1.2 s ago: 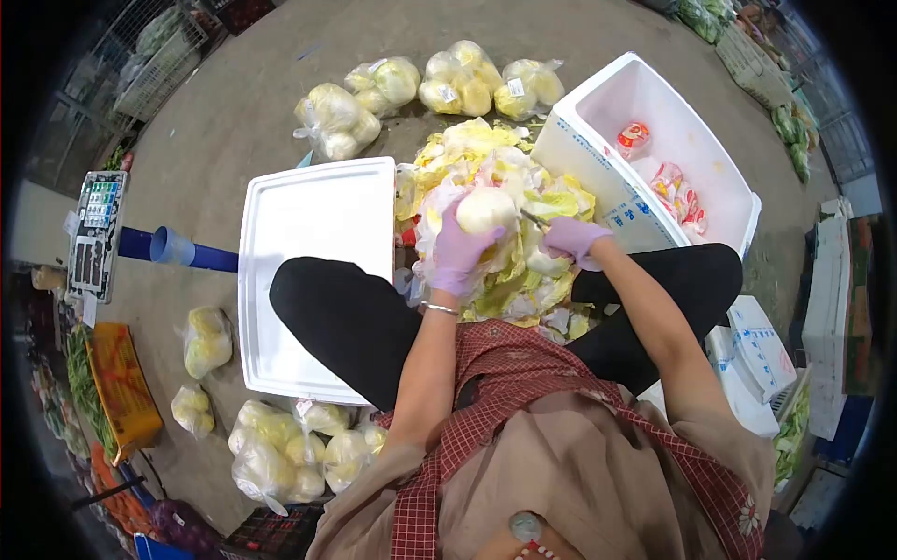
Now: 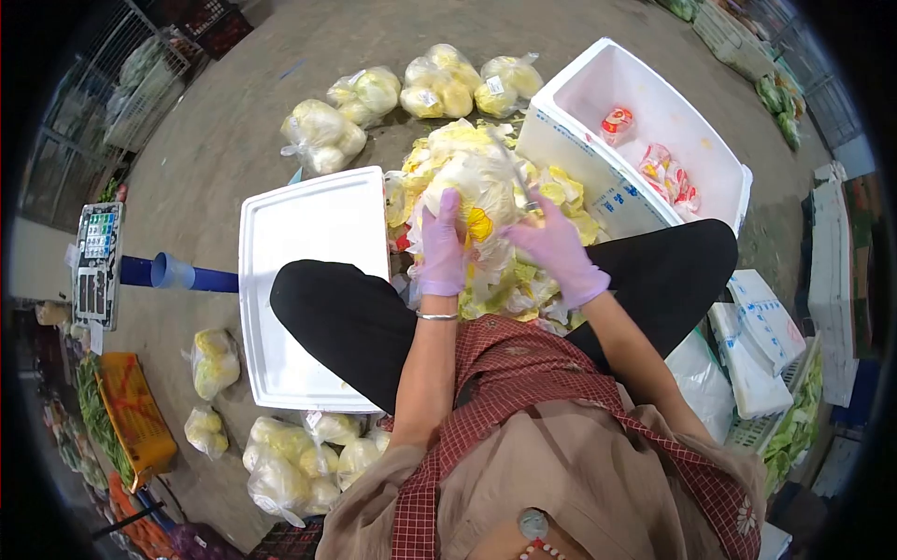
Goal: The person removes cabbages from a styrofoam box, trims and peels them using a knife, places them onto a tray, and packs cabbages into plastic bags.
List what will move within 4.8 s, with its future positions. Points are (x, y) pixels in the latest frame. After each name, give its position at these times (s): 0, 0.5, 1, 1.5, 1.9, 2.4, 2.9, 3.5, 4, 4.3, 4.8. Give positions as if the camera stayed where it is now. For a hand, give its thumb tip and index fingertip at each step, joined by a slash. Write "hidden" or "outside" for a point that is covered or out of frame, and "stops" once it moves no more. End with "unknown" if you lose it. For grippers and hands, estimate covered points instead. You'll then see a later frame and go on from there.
pale yellow napa cabbage: (472, 200) (448, 195) (465, 205) (470, 220) (480, 219) (474, 200) (486, 195) (488, 191) (490, 208) (504, 212) (511, 229)
curved knife with wooden handle: (516, 171) (568, 160) (499, 157) (566, 141) (509, 160) (540, 156) (521, 135) (493, 157) (536, 179) (531, 156) (537, 170)
clear plastic wrapper with red and yellow print: (475, 220) (508, 263) (501, 285) stops
left hand: (447, 193)/(454, 185) (408, 196)/(432, 180) (414, 195)/(453, 175) (412, 201)/(455, 180) (450, 205)/(464, 186) (482, 214)/(449, 172) (510, 222)/(460, 169) (509, 217)/(462, 169) (438, 202)/(490, 188) (482, 202)/(487, 186) (481, 240)/(482, 207)
right hand: (512, 223)/(528, 206) (553, 227)/(557, 212) (505, 211)/(518, 186) (562, 173)/(572, 166) (508, 224)/(524, 205) (515, 235)/(529, 210) (503, 215)/(528, 179) (500, 218)/(513, 203) (521, 243)/(534, 214) (516, 224)/(538, 192) (527, 231)/(545, 199)

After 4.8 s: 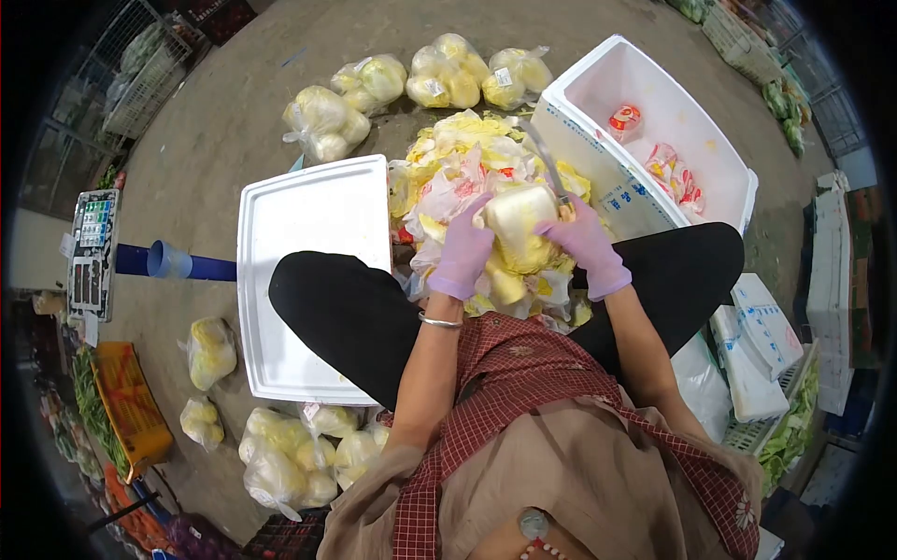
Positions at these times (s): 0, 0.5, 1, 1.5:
left hand: (489, 234)/(490, 200) (508, 227)/(506, 201) (516, 233)/(491, 195) (519, 235)/(495, 182)
right hand: (537, 227)/(554, 195) (558, 212)/(549, 207) (518, 238)/(548, 188) (533, 247)/(561, 174)

